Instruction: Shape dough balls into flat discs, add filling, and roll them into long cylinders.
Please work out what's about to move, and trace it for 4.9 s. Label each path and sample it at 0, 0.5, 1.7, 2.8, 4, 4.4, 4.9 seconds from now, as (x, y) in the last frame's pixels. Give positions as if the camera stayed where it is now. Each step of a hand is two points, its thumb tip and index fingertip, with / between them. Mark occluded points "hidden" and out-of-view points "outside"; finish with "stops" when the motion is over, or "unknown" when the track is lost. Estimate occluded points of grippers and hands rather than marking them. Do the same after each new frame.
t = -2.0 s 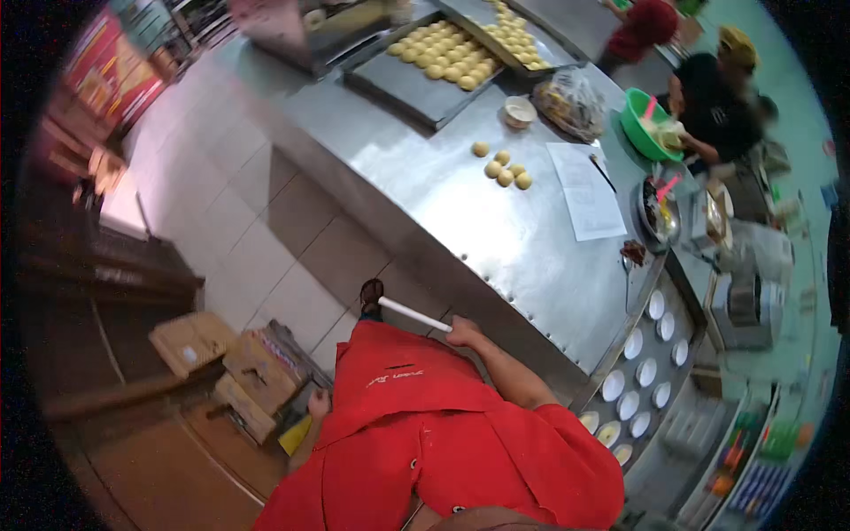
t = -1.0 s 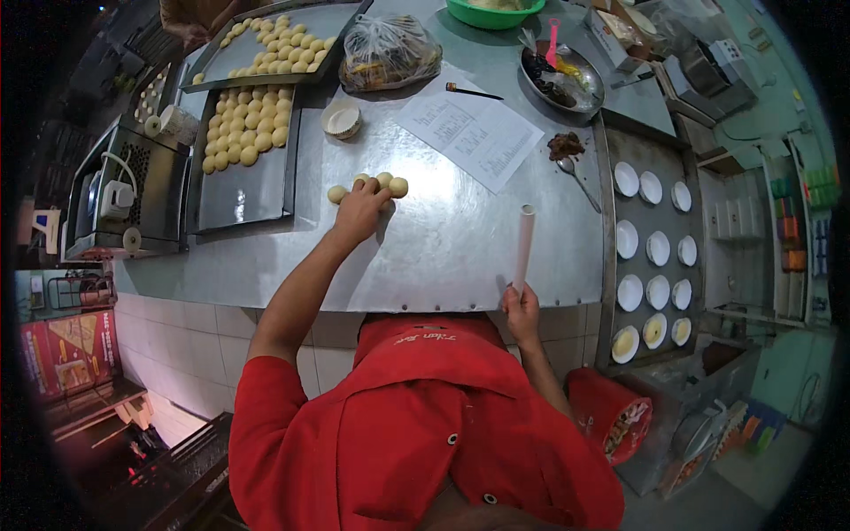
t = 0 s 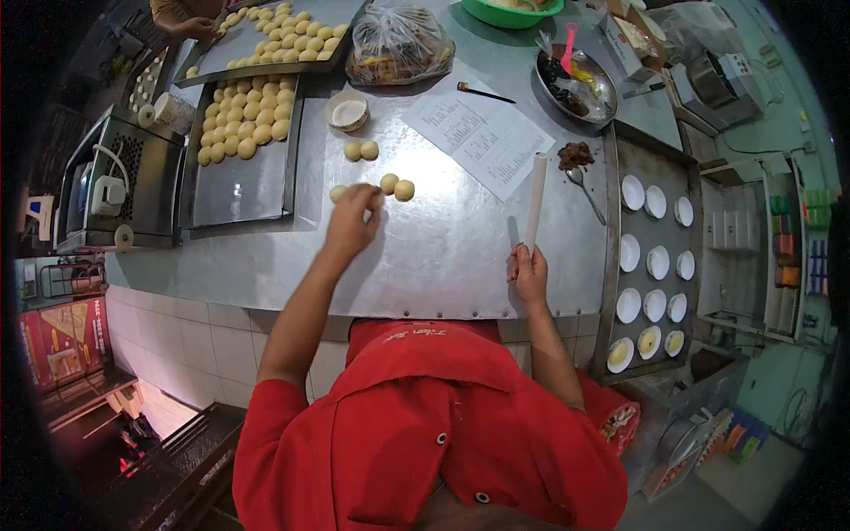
white rolling pin: (535, 210) (444, 203) (387, 218) (398, 227) (463, 215) stops
yellow dough piece: (373, 199) (393, 246) (399, 251) (402, 244) (386, 265) (341, 225) (339, 227)
left hand: (377, 208)/(379, 190) (398, 276)/(394, 241) (394, 255)/(391, 241) (377, 211)/(371, 177) (371, 258)/(372, 247) (337, 250)/(343, 235) (342, 197)/(341, 182)
right hand: (520, 246)/(512, 253) (455, 248)/(451, 250) (411, 249)/(423, 239) (426, 206)/(430, 173) (403, 261)/(396, 248) (361, 244)/(357, 235) (384, 244)/(389, 210)

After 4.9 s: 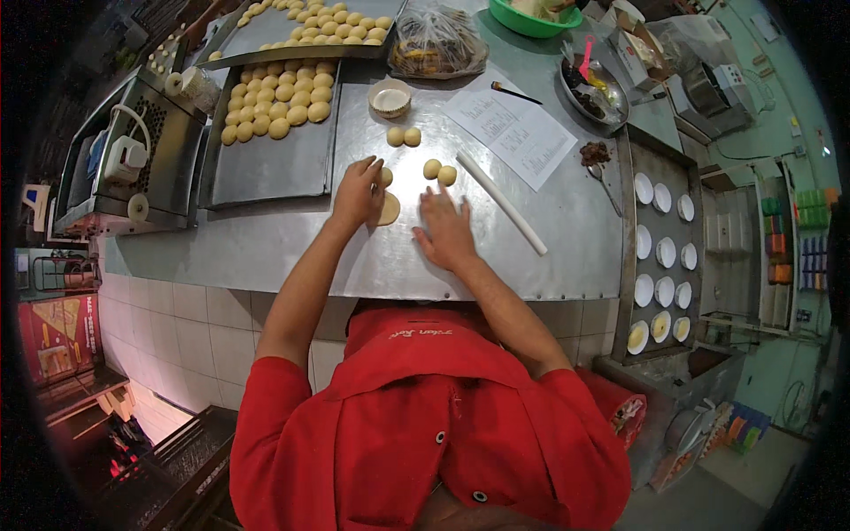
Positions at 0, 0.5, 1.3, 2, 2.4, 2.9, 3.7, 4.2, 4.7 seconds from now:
white rolling pin: (502, 202) (508, 210) (487, 232) (474, 223) (503, 229) (553, 195) (553, 195) (577, 187) (573, 181)
yellow dough piece: (384, 177) (411, 194) (464, 229) (464, 229) (464, 229) (450, 240) (423, 199) stops
yellow dough piece: (432, 169) (432, 169) (432, 169) (432, 169) (432, 169) (432, 169) (432, 169) (427, 172) (479, 220)
left hand: (381, 182)/(381, 167) (456, 254)/(462, 228) (434, 252)/(444, 230) (439, 224)/(432, 188) (437, 253)/(441, 225) (434, 245)/(436, 235) (408, 215)/(406, 197) (420, 185)/(436, 166) (466, 228)/(478, 217)
right hand: (420, 230)/(427, 196) (511, 229)/(517, 214) (487, 253)/(485, 235) (474, 226)/(485, 198) (500, 249)/(503, 231) (457, 244)/(451, 233) (435, 231)/(431, 204) (566, 223)/(575, 212) (560, 222)/(566, 215)

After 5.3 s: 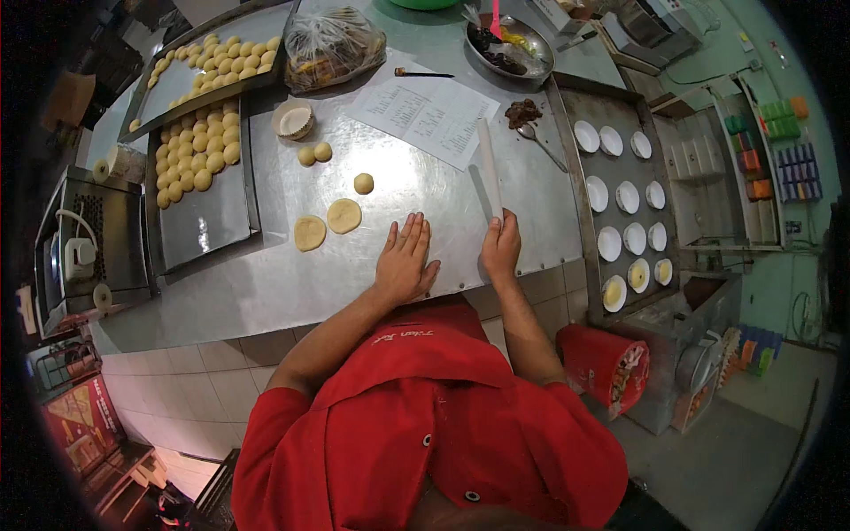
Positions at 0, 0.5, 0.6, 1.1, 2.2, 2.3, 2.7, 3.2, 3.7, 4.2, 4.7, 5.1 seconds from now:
white rolling pin: (491, 178) (425, 241) (426, 235) (432, 210) (499, 170) (499, 170) (499, 170) (493, 215) (419, 274) (421, 230) (429, 277) (459, 218)
yellow dough piece: (414, 224) (421, 230) (421, 230) (421, 230) (400, 215) (389, 188) (393, 194) stops
yellow dough piece: (364, 183) (364, 183) (364, 183) (364, 183) (364, 183) (364, 183) (363, 181) (398, 229) (410, 252) (410, 252) (410, 252) (411, 261)
left hand: (434, 265)/(427, 222) (410, 259)/(411, 227) (401, 252)/(402, 221) (408, 204)/(400, 169) (386, 218)/(389, 203) (380, 213)/(384, 197) (380, 209)/(383, 192) (400, 237)/(406, 223) (405, 283)/(413, 256) (395, 198)/(394, 167) (392, 291)/(394, 262) (406, 257)/(405, 244)
right hand: (496, 218)/(500, 210) (451, 256)/(448, 238) (449, 251)/(448, 228) (448, 205)/(459, 174) (415, 211)/(410, 203) (410, 198)/(406, 192) (452, 203)/(446, 185) (503, 237)/(514, 223) (439, 274)/(435, 254) (432, 199)/(444, 172) (438, 279)/(439, 261) (435, 246)/(431, 224)

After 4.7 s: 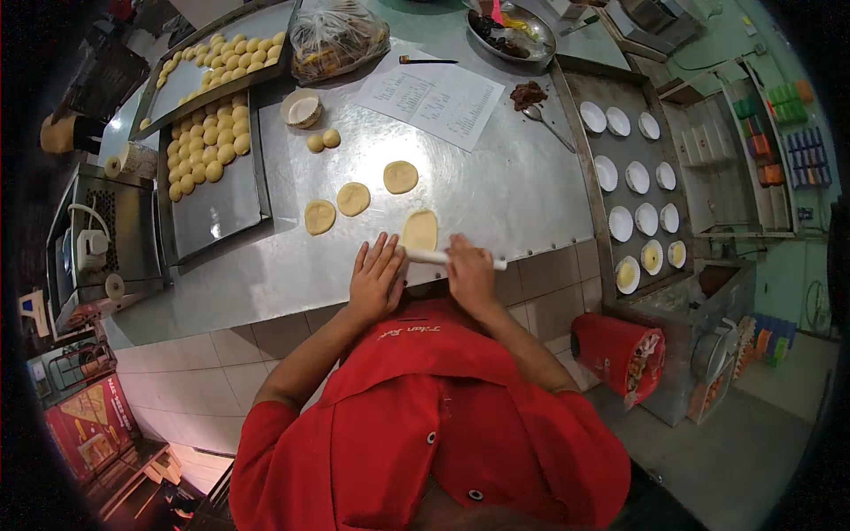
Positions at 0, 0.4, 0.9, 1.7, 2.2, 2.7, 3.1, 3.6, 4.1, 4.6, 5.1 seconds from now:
white rolling pin: (438, 258) (467, 198) (467, 198) (472, 195) (500, 201) (470, 199) (463, 224) (462, 233) (488, 197) (498, 185) (498, 185)
yellow dough piece: (420, 232) (420, 242) (330, 249) (327, 259) stops
yellow dough piece: (315, 143) (315, 143) (315, 143) (315, 140) (358, 188) (459, 226) (456, 221) (456, 221) (454, 224) (423, 267) (361, 229)
left hand: (402, 274)/(403, 244) (415, 240)/(414, 227) (325, 274)/(331, 257) (331, 152)/(326, 127) (365, 192)/(358, 174) (469, 263)/(473, 227) (438, 217)/(440, 185) (436, 237)/(434, 200) (448, 214)/(447, 196) (411, 264)/(412, 252) (354, 253)/(361, 238)
right hand: (449, 262)/(450, 245) (444, 229)/(440, 207) (357, 260)/(348, 253) (488, 217)/(497, 201) (507, 220)/(512, 208) (486, 221)/(489, 205) (472, 218)/(478, 189) (470, 238)/(480, 212) (494, 213)/(499, 195) (437, 262)/(433, 250) (382, 241)/(375, 231)

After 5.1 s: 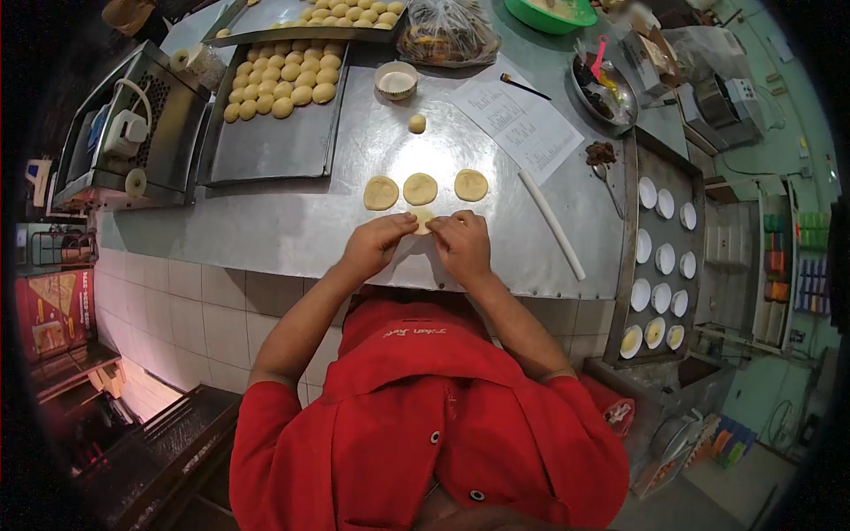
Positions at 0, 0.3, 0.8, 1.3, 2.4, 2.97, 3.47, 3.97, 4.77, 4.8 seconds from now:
white rolling pin: (552, 224) (552, 224) (542, 227) (545, 240) (526, 230) (538, 242) (563, 223) (563, 223) (555, 228) (554, 226)
yellow dough piece: (417, 123) (417, 123) (415, 123) (462, 183) (507, 240) (507, 240) (508, 255) (458, 230) stops
left hand: (401, 240)/(414, 228) (402, 263)/(411, 245) (423, 132)/(407, 122) (475, 187)/(478, 171) (507, 211)/(512, 181) (495, 259)/(511, 236) (501, 253)/(500, 245) (441, 260)/(453, 242) (383, 262)/(389, 240) (380, 261)/(386, 240)
right hand: (434, 238)/(431, 227) (444, 262)/(438, 244) (545, 250)/(559, 236) (546, 259)/(554, 247) (533, 224)/(548, 201) (537, 262)/(545, 246) (518, 260)/(517, 252) (470, 255)/(468, 243) (537, 237)/(546, 221) (554, 229)/(563, 216)

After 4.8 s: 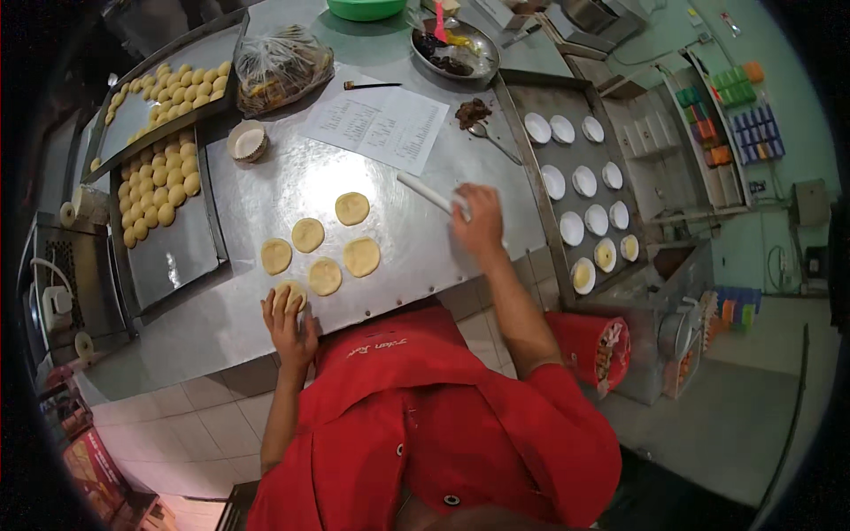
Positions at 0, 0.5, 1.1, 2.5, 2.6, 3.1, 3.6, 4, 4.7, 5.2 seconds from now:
dab of brown filling: hidden hidden (470, 109) (360, 247) (360, 248) (358, 252) (356, 253) (358, 252) (358, 252) hidden
dab of brown filling: hidden hidden hidden hidden hidden hidden hidden (459, 119) (457, 119) (322, 267)
left hand: (307, 316)/(301, 296) (342, 302)/(338, 289) (346, 313)/(342, 301) (360, 256)/(356, 245) (359, 256)/(355, 245) (357, 275)/(353, 254) (367, 282)/(356, 256) (353, 300)/(338, 279) (330, 318)/(321, 305) (315, 301)/(307, 288)
right hand: (452, 209)/(455, 193) (487, 146)/(486, 133) (476, 109)/(468, 102) (371, 252)/(368, 243) (370, 252)/(368, 244) (373, 259)/(365, 249) (473, 126)/(472, 116) (464, 119)/(457, 110) (459, 120)/(452, 115) (331, 268)/(326, 263)

